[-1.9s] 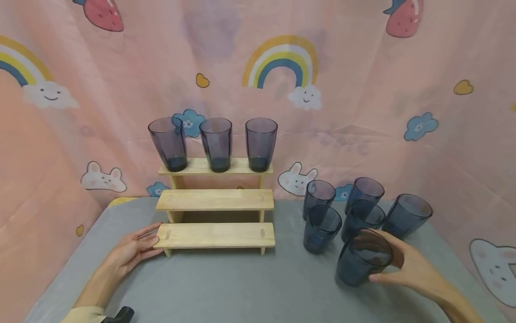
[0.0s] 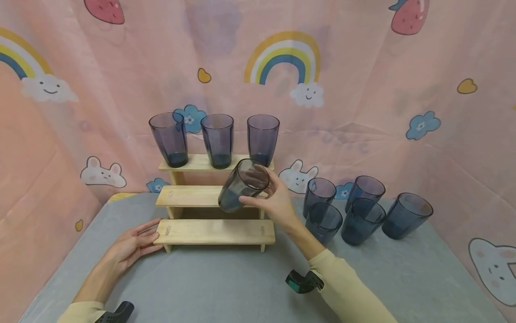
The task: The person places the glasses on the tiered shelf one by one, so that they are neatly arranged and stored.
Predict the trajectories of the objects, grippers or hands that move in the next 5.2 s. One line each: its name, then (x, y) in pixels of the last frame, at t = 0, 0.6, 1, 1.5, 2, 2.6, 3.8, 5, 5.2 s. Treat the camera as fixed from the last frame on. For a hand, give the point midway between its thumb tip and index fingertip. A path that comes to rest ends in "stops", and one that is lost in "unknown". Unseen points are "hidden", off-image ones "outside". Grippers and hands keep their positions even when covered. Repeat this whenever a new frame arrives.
dark blue glass: (244, 185) (213, 179) (191, 177) (173, 176) (166, 175) stops
right hand: (256, 180) (224, 175) (201, 175) (184, 170) (178, 170) (176, 173) (234, 183) (331, 215) (334, 218)

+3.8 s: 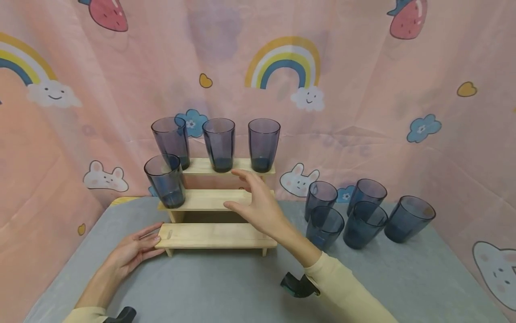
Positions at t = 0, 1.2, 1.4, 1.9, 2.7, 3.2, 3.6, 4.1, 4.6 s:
dark blue glass: (325, 228) (325, 228) (324, 231) (323, 230) (313, 210) (288, 196) (269, 185) (245, 179) (231, 178)
right hand: (236, 186) (332, 217) (336, 221) (332, 223) (323, 208) (299, 195) (280, 185) (260, 174) (242, 173)

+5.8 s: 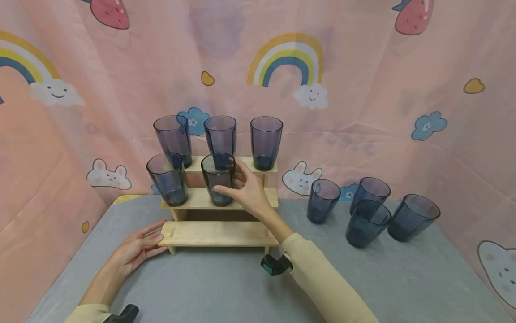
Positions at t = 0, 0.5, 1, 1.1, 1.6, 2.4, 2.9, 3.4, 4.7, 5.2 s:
dark blue glass: (368, 223) (368, 223) (368, 223) (368, 223) (368, 223) (369, 224) (368, 225) (351, 216) (295, 181) (283, 178)
right hand: (231, 172) (240, 176) (284, 185) (299, 186) (365, 200) (381, 218) (379, 218) (363, 211) (307, 178) (295, 176)

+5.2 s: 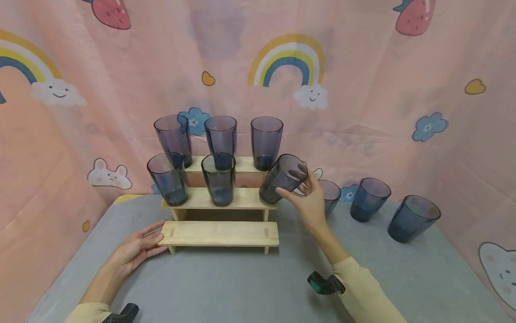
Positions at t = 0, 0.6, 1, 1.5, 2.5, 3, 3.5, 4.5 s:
dark blue glass: (283, 179) (272, 179) (268, 179) stops
dark blue glass: (329, 196) (329, 196) (329, 196) (329, 196) (329, 196) (323, 202) (323, 208) (310, 215)
right hand: (295, 176) (284, 176) (279, 174) (277, 175) (337, 189) (335, 195) (335, 202) (323, 212)

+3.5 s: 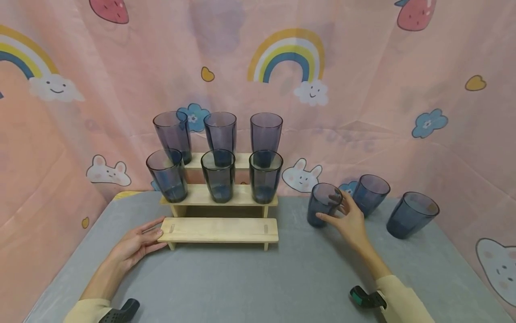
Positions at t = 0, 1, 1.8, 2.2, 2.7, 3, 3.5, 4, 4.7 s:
dark blue glass: (323, 205) (310, 211) (257, 215) (235, 216) (207, 214) (198, 211) (183, 213) (170, 213) (165, 213)
right hand: (334, 199) (323, 209) (270, 213) (246, 214) (220, 212) (210, 208) (195, 210) (182, 209) (177, 208)

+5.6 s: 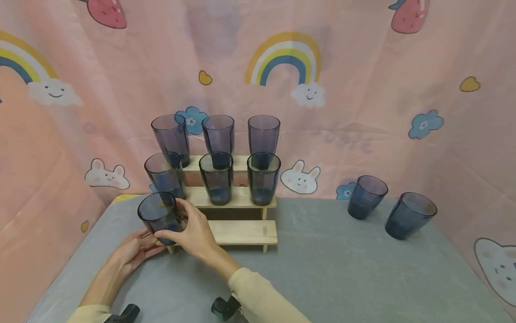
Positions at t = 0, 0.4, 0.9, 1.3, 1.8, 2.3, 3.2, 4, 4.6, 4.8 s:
dark blue glass: (410, 215) (410, 215) (410, 215) (410, 215) (410, 215) (410, 215) (407, 222) (360, 215) (316, 215) (304, 215)
right hand: (175, 213) (192, 214) (250, 216) (318, 197) (406, 192) (427, 210) (417, 217) (369, 213) (328, 214) (315, 215)

